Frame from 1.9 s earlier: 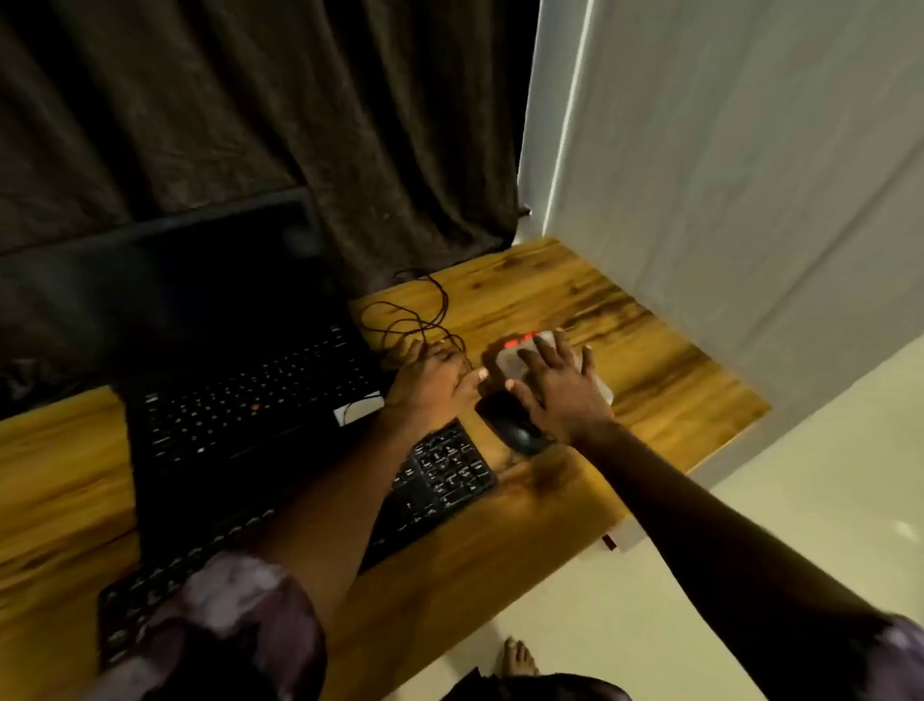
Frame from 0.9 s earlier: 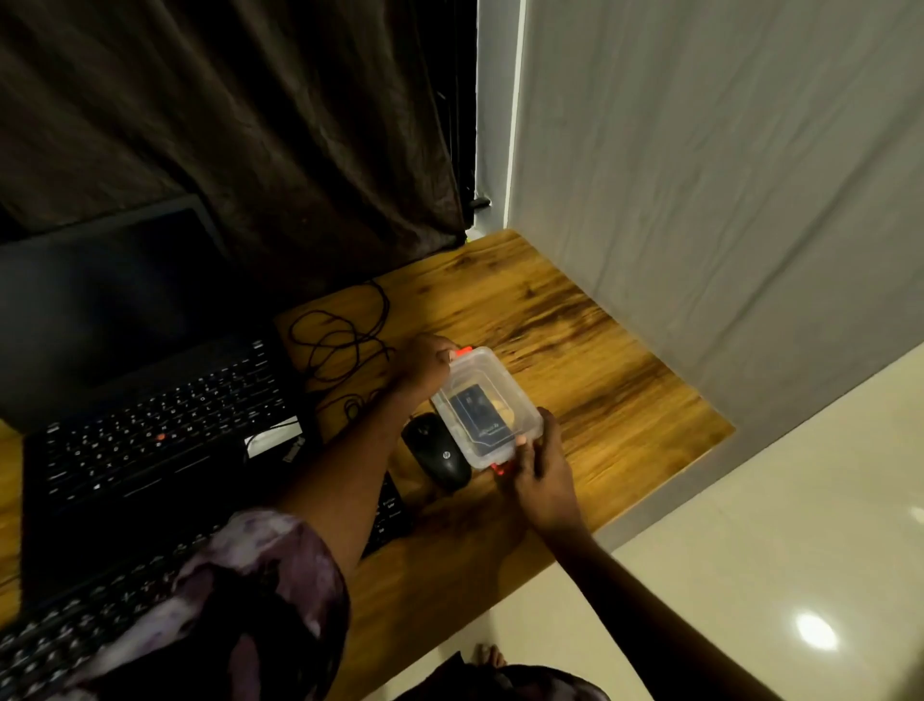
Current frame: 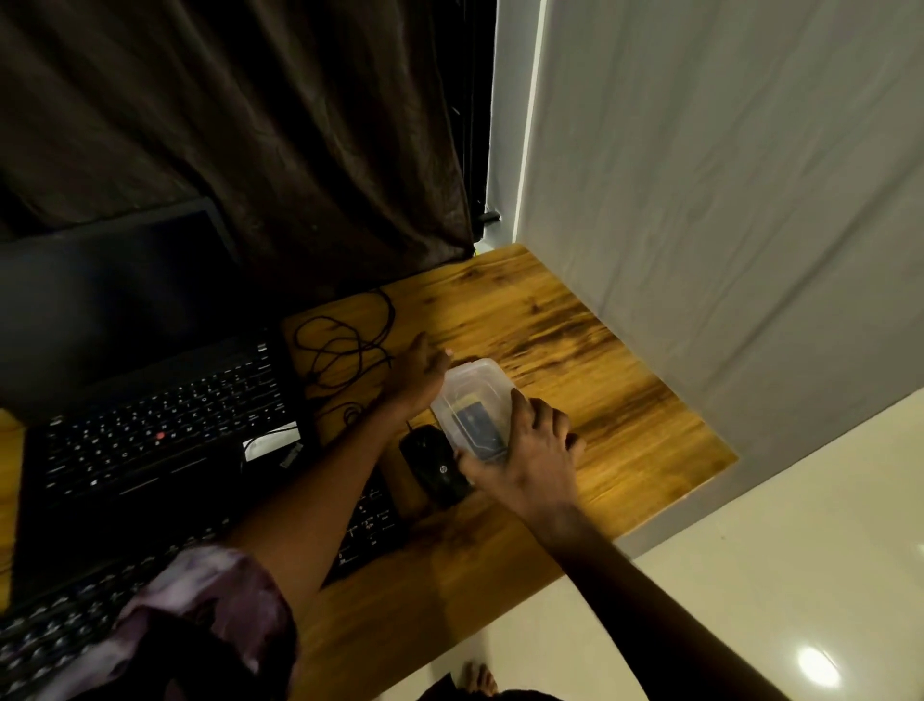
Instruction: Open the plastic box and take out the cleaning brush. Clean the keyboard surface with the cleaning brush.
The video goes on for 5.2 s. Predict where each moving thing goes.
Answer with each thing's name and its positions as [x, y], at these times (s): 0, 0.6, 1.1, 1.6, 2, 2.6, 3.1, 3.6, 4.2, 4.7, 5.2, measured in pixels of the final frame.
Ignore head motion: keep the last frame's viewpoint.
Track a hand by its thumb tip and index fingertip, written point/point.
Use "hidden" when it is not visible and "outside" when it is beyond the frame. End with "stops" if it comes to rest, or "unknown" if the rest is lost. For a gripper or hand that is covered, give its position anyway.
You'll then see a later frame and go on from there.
clear plastic box with red latches: [478, 411] [504, 424] [503, 426] [489, 419] stops
black cleaning brush: [479, 429] [486, 441] [483, 434] [399, 415] [242, 497] [42, 574] outside outside outside outside outside
left hand: [450, 348]/[427, 331] [501, 427]/[489, 390] [485, 455]/[490, 408] [409, 411]/[380, 375] [238, 508]/[224, 468] [68, 585]/[69, 540] outside outside outside outside outside
right hand: [459, 455]/[518, 391] [593, 388]/[555, 406] [590, 404]/[592, 418] [417, 417]/[407, 404] [256, 495]/[245, 490] [55, 576]/[66, 578] outside outside outside outside outside

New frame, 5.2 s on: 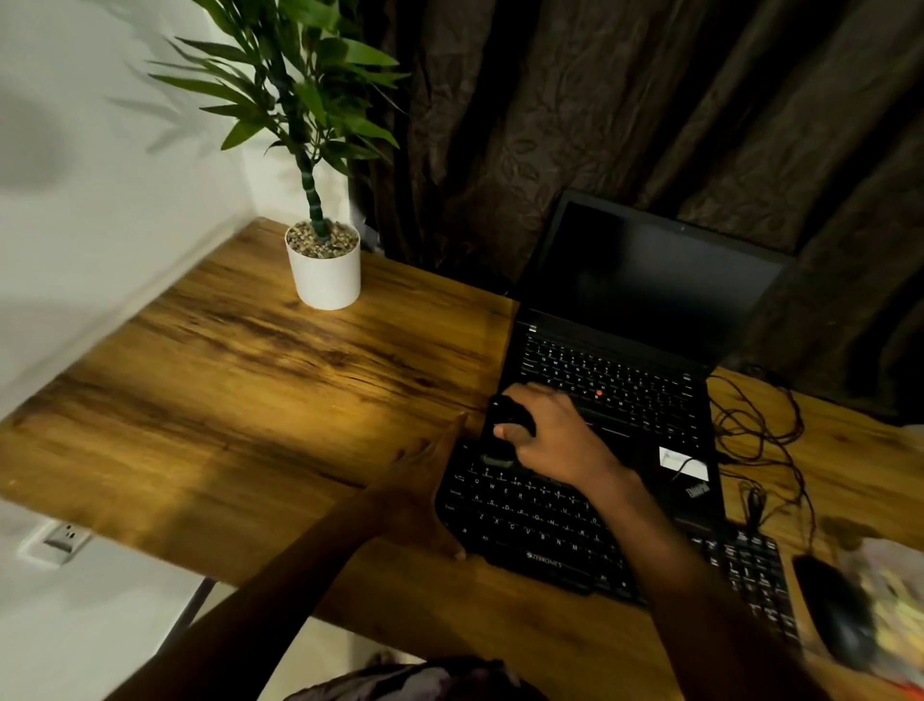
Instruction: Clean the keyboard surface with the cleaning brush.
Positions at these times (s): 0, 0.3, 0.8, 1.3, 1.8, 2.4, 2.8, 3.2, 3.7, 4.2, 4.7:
black cleaning brush: [504, 431] [542, 437] [549, 438] [564, 444] [582, 447] [614, 454] [617, 460] [657, 471] [671, 478] [668, 478] [644, 469]
right hand: [497, 427]/[497, 409] [539, 436]/[532, 413] [548, 436]/[541, 415] [565, 442]/[559, 418] [583, 447]/[580, 422] [612, 449]/[613, 433] [617, 460]/[612, 431] [653, 468]/[651, 440] [671, 479]/[667, 450] [662, 470]/[663, 448] [641, 464]/[640, 441]

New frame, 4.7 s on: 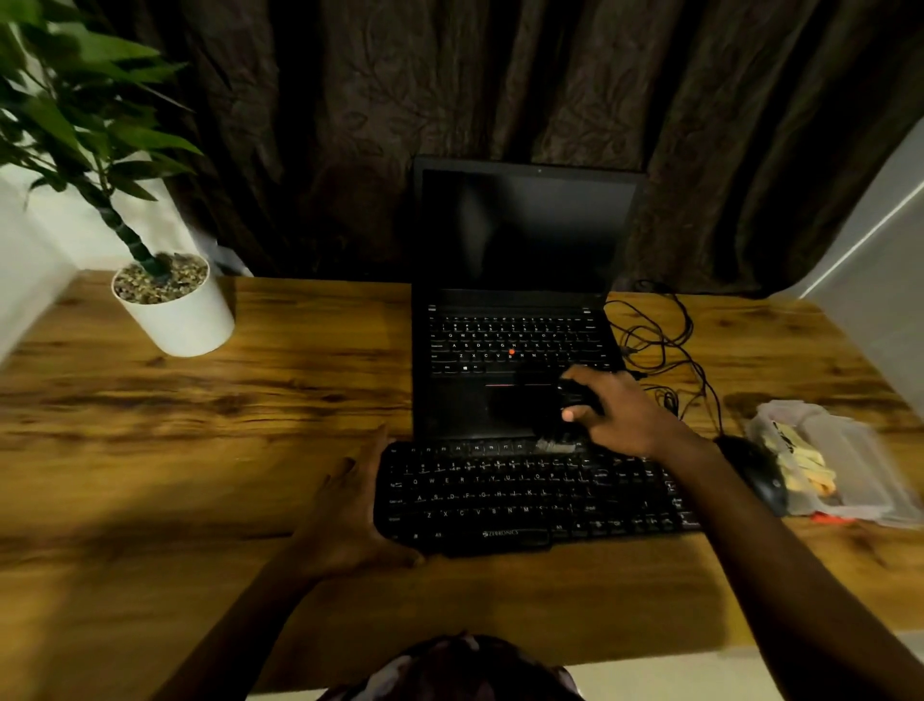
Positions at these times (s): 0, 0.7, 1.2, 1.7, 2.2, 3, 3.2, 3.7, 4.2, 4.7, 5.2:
black cleaning brush: [566, 413] [531, 415] [490, 422] [469, 423] [442, 424] [409, 429] [415, 434] [400, 439] [426, 437] [459, 433] [484, 434]
right hand: [562, 410]/[556, 389] [527, 415]/[512, 387] [480, 423]/[469, 390] [461, 423]/[449, 393] [433, 421]/[425, 391] [401, 430]/[396, 404] [408, 435]/[400, 409] [393, 443]/[383, 411] [419, 434]/[410, 406] [452, 432]/[440, 403] [478, 433]/[464, 402]

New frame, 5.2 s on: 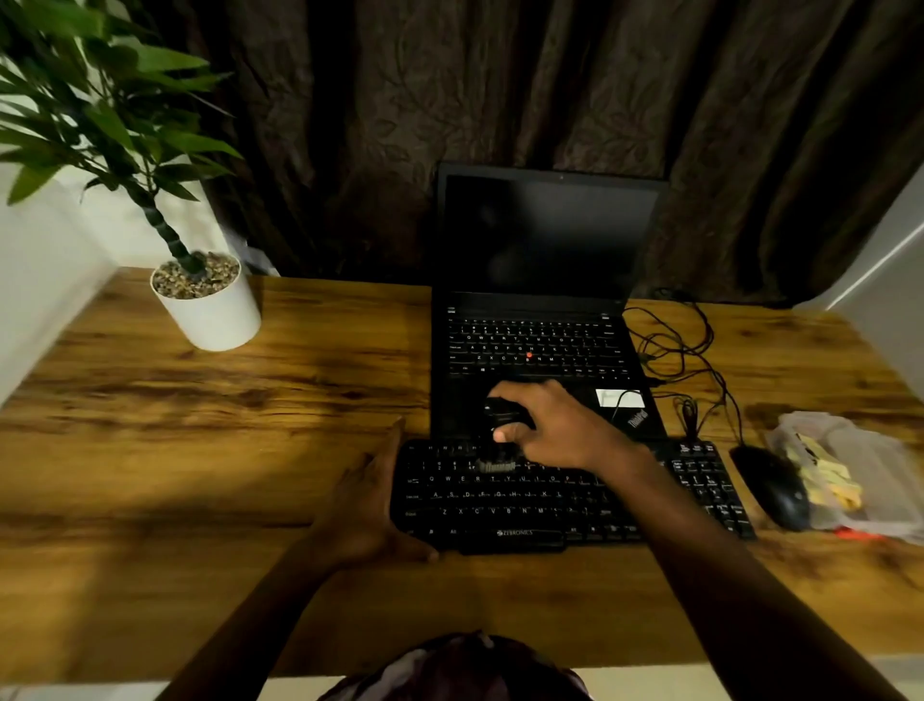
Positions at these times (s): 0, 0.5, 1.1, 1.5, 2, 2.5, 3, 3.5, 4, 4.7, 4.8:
black cleaning brush: [501, 434] [514, 432] [531, 432] [565, 434] [586, 435] [596, 436] [593, 436] [618, 437] [611, 424] [633, 436] [634, 437]
right hand: [495, 432]/[482, 401] [509, 428]/[496, 397] [525, 431]/[510, 401] [566, 433]/[554, 401] [586, 432]/[572, 404] [596, 435]/[581, 403] [594, 436]/[583, 409] [618, 436]/[604, 407] [609, 425]/[601, 393] [634, 436]/[624, 405] [637, 435]/[627, 403]

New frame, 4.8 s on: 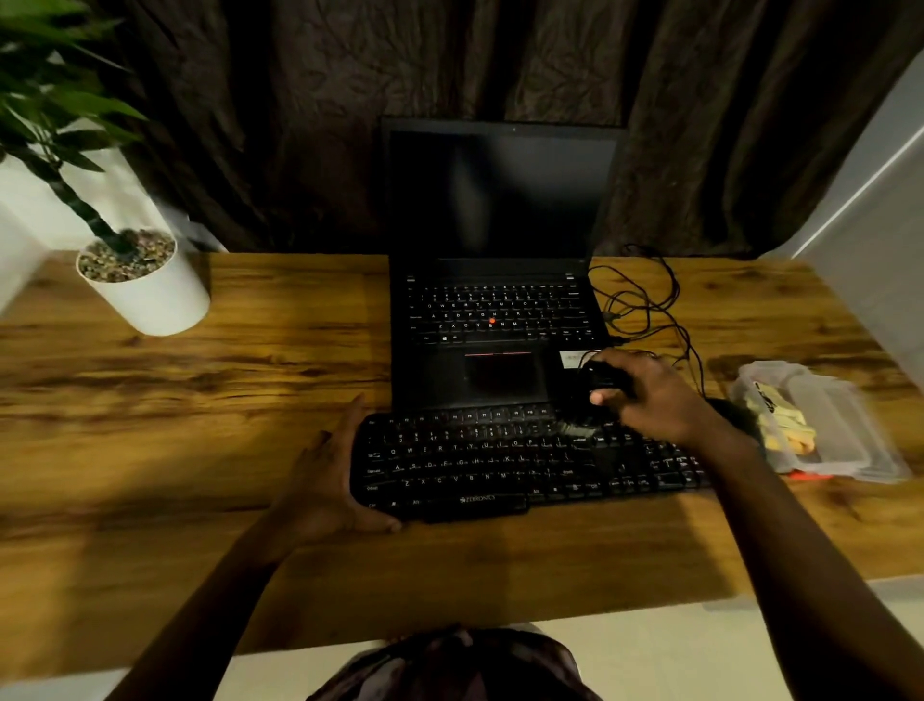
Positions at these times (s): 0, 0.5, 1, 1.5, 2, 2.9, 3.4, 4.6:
black cleaning brush: [592, 397] [599, 410] [602, 412] [581, 414] [574, 414] [549, 417] [538, 417] [485, 423]
right hand: [595, 396]/[585, 364] [597, 409]/[585, 377] [603, 414]/[591, 382] [581, 413]/[569, 385] [576, 415]/[561, 385] [550, 421]/[534, 391] [534, 418]/[521, 389] [483, 426]/[469, 395]

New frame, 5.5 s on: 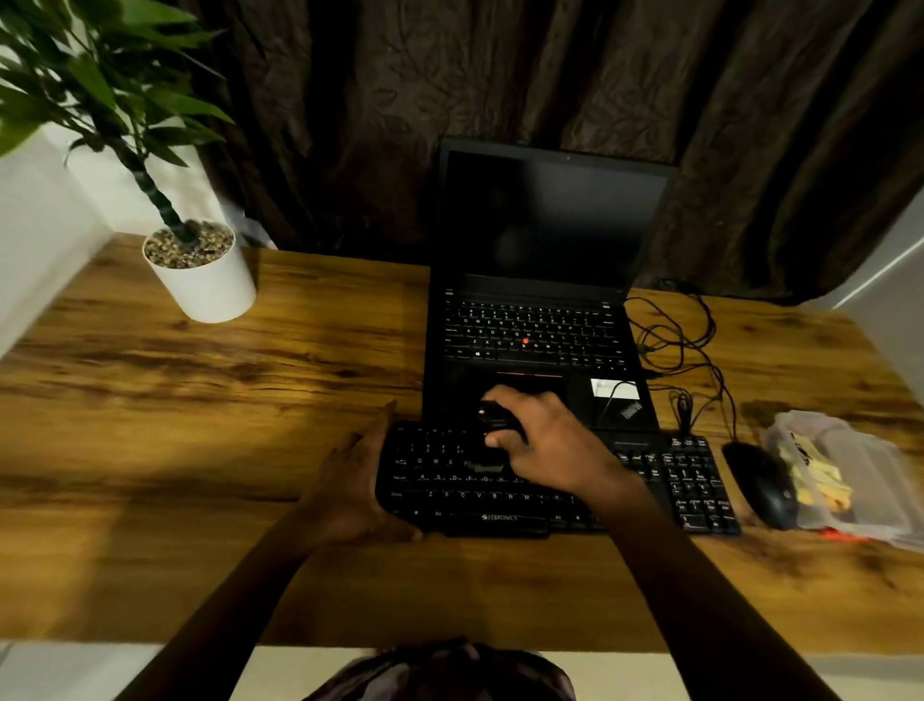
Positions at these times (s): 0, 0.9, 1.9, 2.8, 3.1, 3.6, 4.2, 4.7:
black cleaning brush: [491, 437] [418, 436] [401, 446] [437, 447] [466, 448] [499, 449] [536, 452] [550, 456]
right hand: [489, 437]/[477, 407] [413, 439]/[405, 413] [398, 451]/[387, 420] [431, 444]/[417, 411] [460, 446]/[448, 409] [495, 446]/[478, 419] [526, 454]/[516, 422] [542, 456]/[529, 413]

